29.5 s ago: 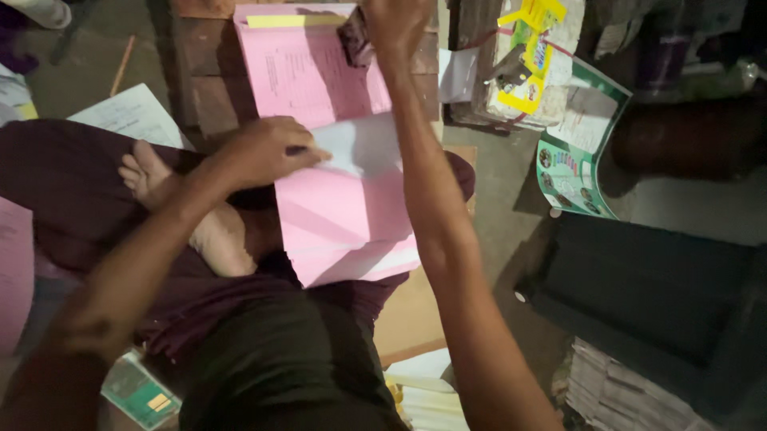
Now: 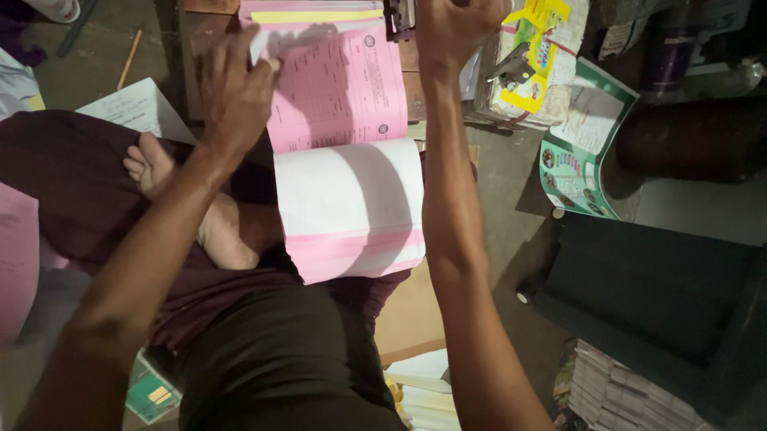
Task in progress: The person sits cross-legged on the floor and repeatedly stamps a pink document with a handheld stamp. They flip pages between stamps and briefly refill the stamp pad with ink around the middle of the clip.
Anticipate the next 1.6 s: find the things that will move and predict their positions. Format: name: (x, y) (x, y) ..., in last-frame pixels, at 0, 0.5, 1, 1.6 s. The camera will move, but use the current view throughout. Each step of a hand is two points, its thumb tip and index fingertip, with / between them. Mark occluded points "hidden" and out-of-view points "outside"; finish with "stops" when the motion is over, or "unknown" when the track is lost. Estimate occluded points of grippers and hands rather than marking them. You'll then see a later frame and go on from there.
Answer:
handheld metal stamp: (400, 18) (359, 33) (376, 67) (350, 41)
left hand: (283, 76)/(276, 79) (338, 177)/(344, 159) (296, 107)/(292, 89) (301, 90)/(299, 70)
right hand: outside/(457, 3) outside (391, 9)/(393, 8) outside/(371, 3)

